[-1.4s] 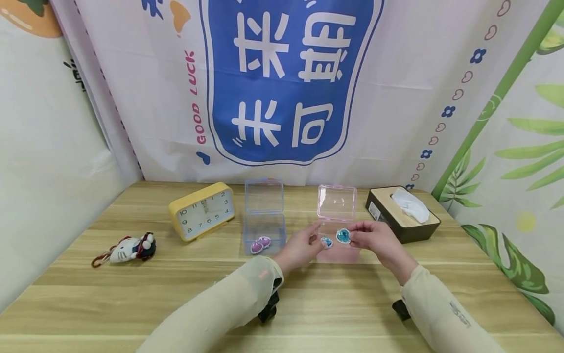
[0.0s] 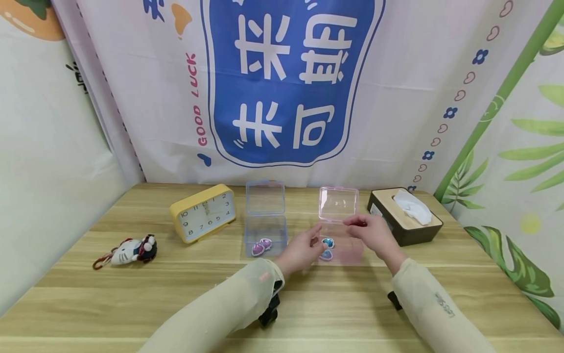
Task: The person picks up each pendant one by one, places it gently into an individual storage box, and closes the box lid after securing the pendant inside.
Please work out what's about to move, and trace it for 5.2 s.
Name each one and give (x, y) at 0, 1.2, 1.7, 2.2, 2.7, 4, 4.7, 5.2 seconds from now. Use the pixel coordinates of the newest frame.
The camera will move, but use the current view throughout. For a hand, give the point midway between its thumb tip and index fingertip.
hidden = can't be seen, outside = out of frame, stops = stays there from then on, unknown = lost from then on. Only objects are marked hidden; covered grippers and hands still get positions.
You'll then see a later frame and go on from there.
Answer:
pink translucent storage box: (339, 228) (339, 228) (340, 229) (339, 229) (340, 234) (339, 242) (340, 241) (337, 237)
left hand: (316, 233) (316, 233) (316, 233) (316, 233) (316, 234) (317, 231) (317, 234) (304, 220)
right hand: (339, 225) (353, 217) (350, 205) (351, 196) (354, 207) (349, 233) (348, 236) (352, 219)

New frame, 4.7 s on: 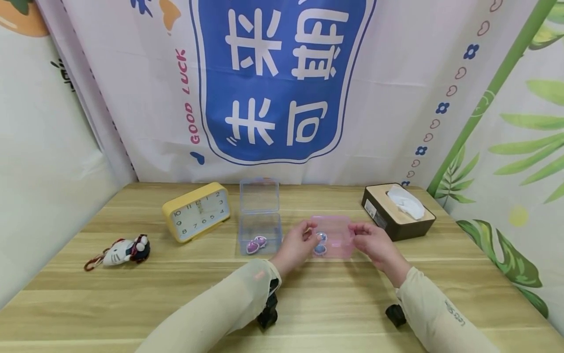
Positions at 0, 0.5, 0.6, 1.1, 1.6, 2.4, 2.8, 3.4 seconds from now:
left hand: (311, 231) (298, 217) (290, 215) (248, 214) (236, 221) (237, 230) stops
right hand: (342, 232) (346, 215) (343, 211) (308, 202) (281, 197) (268, 197) (268, 193) (266, 204)

